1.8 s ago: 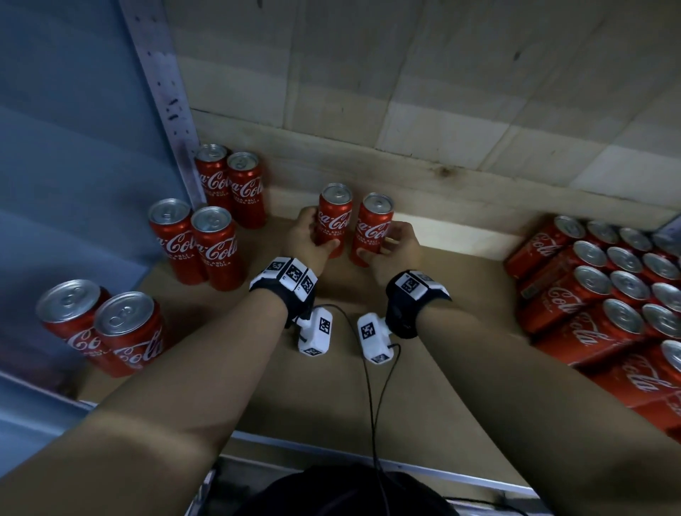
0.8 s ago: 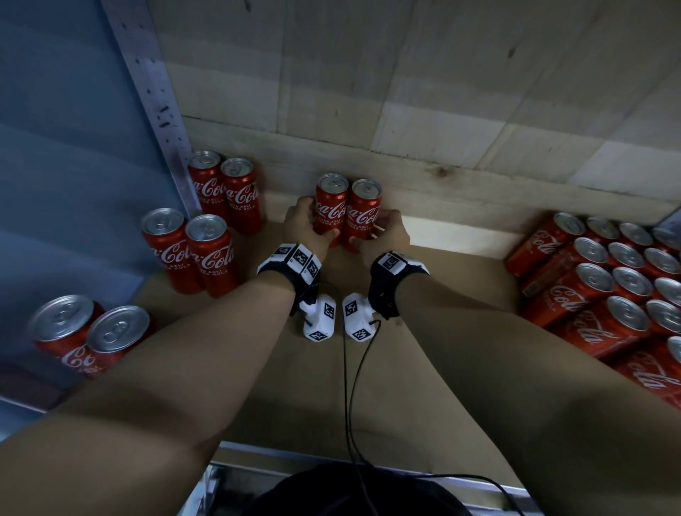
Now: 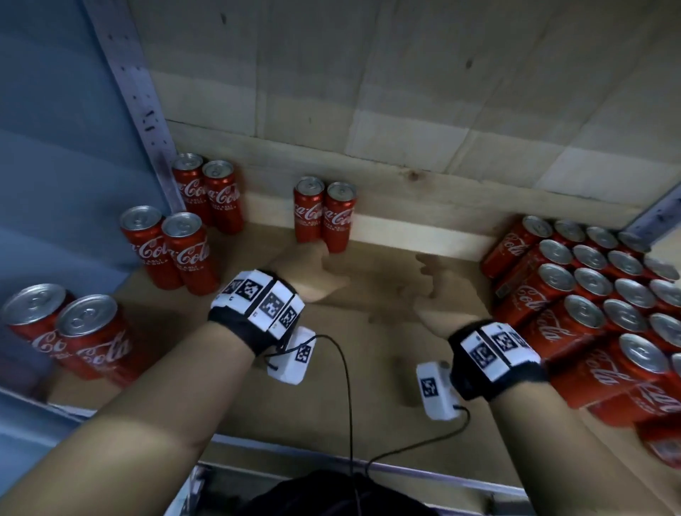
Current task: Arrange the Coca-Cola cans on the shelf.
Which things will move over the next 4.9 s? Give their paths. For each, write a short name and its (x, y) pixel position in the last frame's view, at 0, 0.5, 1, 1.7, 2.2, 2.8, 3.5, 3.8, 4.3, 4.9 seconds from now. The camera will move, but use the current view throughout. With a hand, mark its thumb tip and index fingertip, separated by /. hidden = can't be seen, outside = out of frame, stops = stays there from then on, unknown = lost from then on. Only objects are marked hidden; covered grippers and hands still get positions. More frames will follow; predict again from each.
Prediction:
red Coca-Cola can: (558, 329) (558, 329) (542, 332) (531, 340) (521, 343) (511, 345) (402, 286) (332, 265) (290, 263) (280, 276)
red Coca-Cola can: (609, 372) (609, 372) (609, 372) (587, 363) (565, 357) (607, 389) (509, 303) (433, 270) (354, 270) (336, 289)
left hand: (350, 277)/(330, 256) (532, 340)/(520, 309) (550, 373)/(526, 322) (540, 374)/(510, 331) (555, 379)/(500, 328) (533, 370)/(510, 336) (430, 311)/(410, 292) (358, 287)/(343, 265) (308, 287)/(299, 262) (289, 313)/(266, 276)
right hand: (402, 287)/(417, 253) (581, 379)/(592, 377) (608, 427)/(636, 384) (562, 407)/(603, 367) (543, 376)/(572, 355) (608, 402)/(597, 368) (468, 316)/(493, 303) (402, 279)/(421, 266) (324, 276)/(348, 257) (318, 321)/(339, 284)

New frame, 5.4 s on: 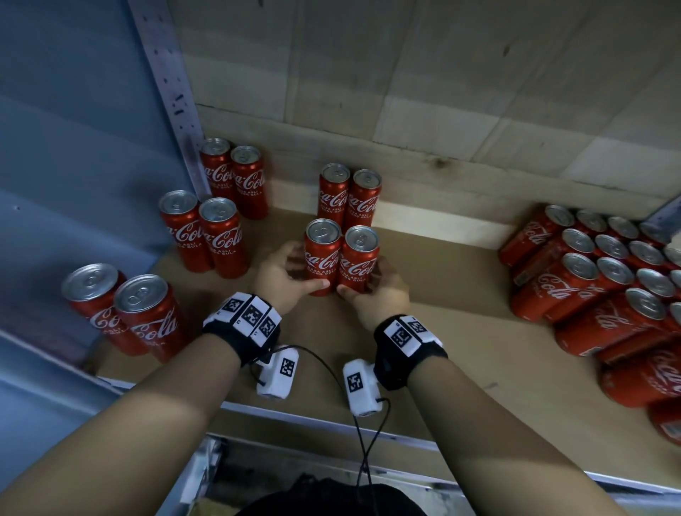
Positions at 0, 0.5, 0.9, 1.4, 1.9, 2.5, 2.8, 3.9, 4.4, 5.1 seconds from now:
red Coca-Cola can: (646, 378) (646, 378) (646, 378) (646, 378) (646, 378) (638, 365) (614, 362) (596, 359) (600, 360) (528, 347)
red Coca-Cola can: (668, 421) (668, 421) (668, 421) (668, 421) (668, 421) (668, 421) outside (620, 385) (629, 383) (590, 367)
left hand: (326, 285)/(308, 249) (324, 282)/(307, 246) (324, 281)/(303, 248) (427, 327)/(397, 290) (642, 377)/(621, 337) outside/(661, 355) (661, 401)/(634, 351) (620, 399)/(601, 347) (634, 403)/(619, 345) (591, 384)/(548, 345)
right hand: (337, 287)/(364, 260) (338, 290)/(363, 263) (337, 286)/(363, 263) (476, 325)/(483, 289) outside outside outside (637, 418)/outside (638, 406)/outside (595, 397)/(619, 374)

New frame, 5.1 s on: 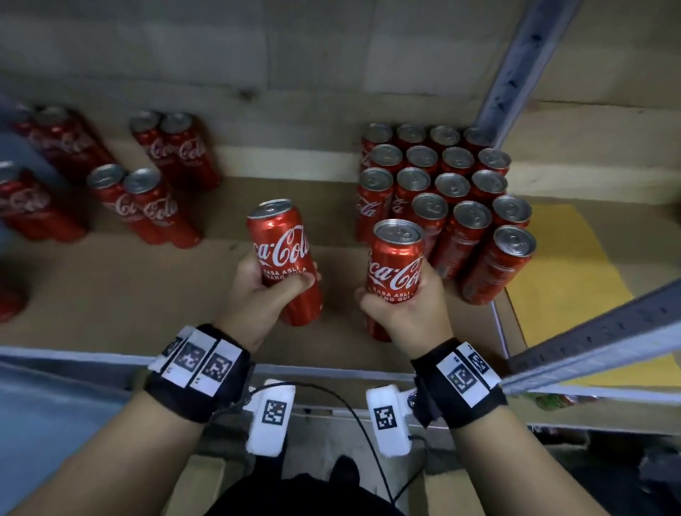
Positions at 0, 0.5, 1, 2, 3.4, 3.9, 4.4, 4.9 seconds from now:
red Coca-Cola can: (284, 260) (107, 279) (45, 279) (89, 293) (61, 296) stops
red Coca-Cola can: (393, 277) (239, 260) (151, 277) (128, 292) (105, 300) stops
left hand: (316, 283)/(304, 256) (157, 296)/(120, 276) (84, 295)/(60, 277) (90, 340)/(81, 296) outside/(14, 269) outside (307, 244)/(300, 183) (371, 234)/(344, 198)
right hand: (360, 299)/(378, 274) (201, 286)/(219, 256) (111, 297)/(140, 271) (104, 327)/(150, 285) (135, 319)/(166, 265) (187, 247)/(221, 194) (393, 246)/(424, 210) (421, 274)/(441, 228)

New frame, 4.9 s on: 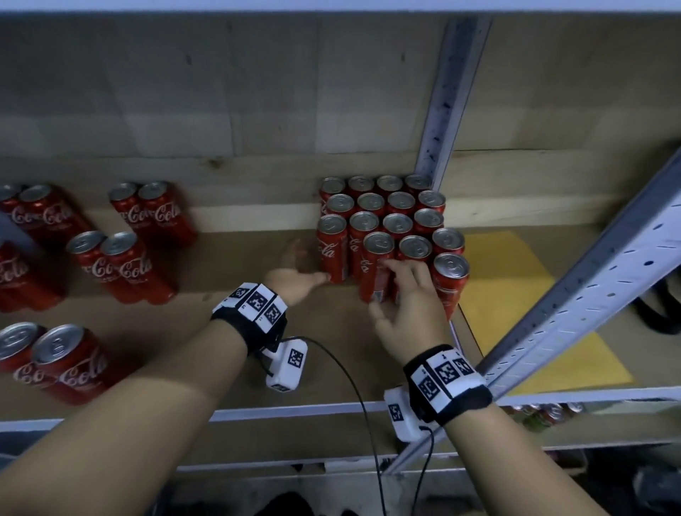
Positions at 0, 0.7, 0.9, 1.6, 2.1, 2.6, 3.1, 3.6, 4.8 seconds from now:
red Coca-Cola can: (332, 247) (326, 248) (322, 254) (292, 270) (287, 261) (264, 231) (253, 225) (250, 238) (255, 217)
red Coca-Cola can: (376, 266) (376, 265) (367, 268) (341, 289) (352, 280) (322, 243) (310, 238) (304, 248) (284, 217)
left hand: (328, 273)/(302, 243) (340, 267)/(321, 244) (338, 270)/(320, 246) (302, 298)/(288, 271) (304, 278)/(286, 251) (280, 244)/(273, 224) (271, 240)/(260, 217) (265, 266)/(256, 250) (265, 245)/(252, 222)
right hand: (373, 303)/(385, 260) (361, 261)/(394, 238) (349, 269)/(381, 249) (316, 302)/(343, 266) (325, 295)/(340, 276) (295, 249)/(307, 240) (289, 250)/(300, 231) (287, 265)/(293, 245) (274, 241)/(295, 219)

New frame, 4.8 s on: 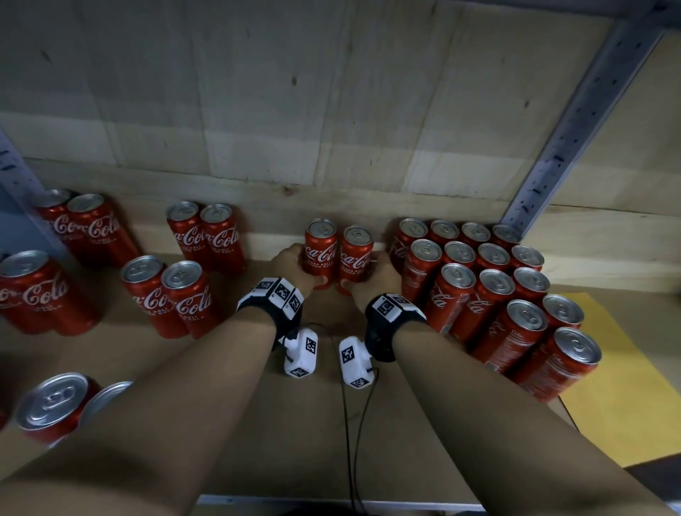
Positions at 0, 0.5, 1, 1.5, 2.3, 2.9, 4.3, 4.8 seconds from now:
red Coca-Cola can: (510, 335) (510, 335) (510, 335) (510, 335) (514, 335) (499, 338) (345, 316) (303, 306)
red Coca-Cola can: (557, 364) (557, 364) (557, 364) (557, 364) (559, 366) (541, 368) (430, 336) (382, 307)
left hand: (328, 284)/(314, 256) (326, 275)/(308, 246) (327, 273)/(307, 246) (333, 277)/(308, 277) (515, 364)/(505, 321) (505, 370)/(490, 322) (375, 337)/(350, 306) (323, 316)/(306, 296)
right hand: (341, 282)/(364, 258) (337, 273)/(358, 248) (334, 270)/(359, 250) (348, 287)/(362, 272) (533, 384)/(577, 388) (520, 375)/(558, 363) (398, 342)/(418, 332) (356, 315)/(377, 291)

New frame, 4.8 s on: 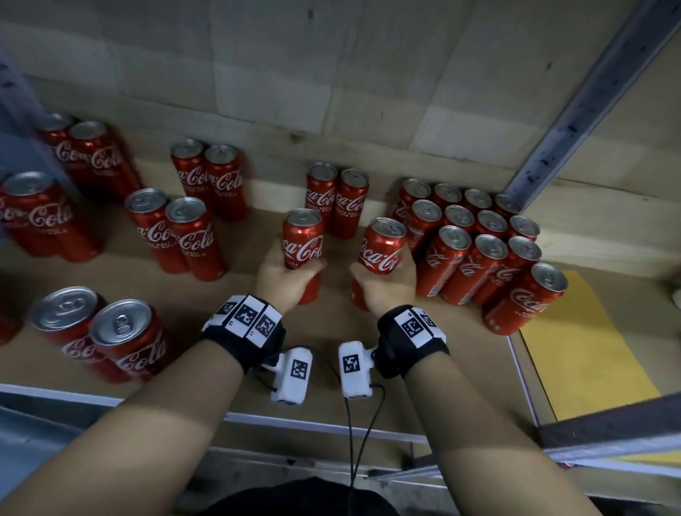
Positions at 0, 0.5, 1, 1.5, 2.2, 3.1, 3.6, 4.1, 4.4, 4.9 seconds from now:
red Coca-Cola can: (378, 261) (366, 268) (365, 270) (348, 263) stops
red Coca-Cola can: (443, 261) (443, 261) (443, 261) (443, 261) (443, 261) (444, 256) (446, 274) (420, 295) (363, 300) (305, 311)
red Coca-Cola can: (526, 299) (526, 299) (526, 299) (526, 299) (526, 299) (529, 295) (524, 295) (515, 287) (469, 306) (374, 328)
left hand: (320, 264)/(305, 244) (330, 285)/(311, 249) (317, 291)/(299, 255) (317, 292)/(300, 254) (324, 293)/(294, 265) (465, 290)/(443, 272) (455, 301)/(434, 261) (455, 314)/(415, 271) (401, 314)/(374, 284) (324, 333)/(300, 289)
right hand: (352, 266)/(374, 245) (338, 278)/(362, 257) (337, 294)/(366, 272) (325, 290)/(356, 265) (337, 304)/(367, 272) (505, 309)/(573, 314) (501, 304)/(537, 302) (491, 295)/(521, 287) (446, 304)/(471, 282) (351, 330)/(372, 298)

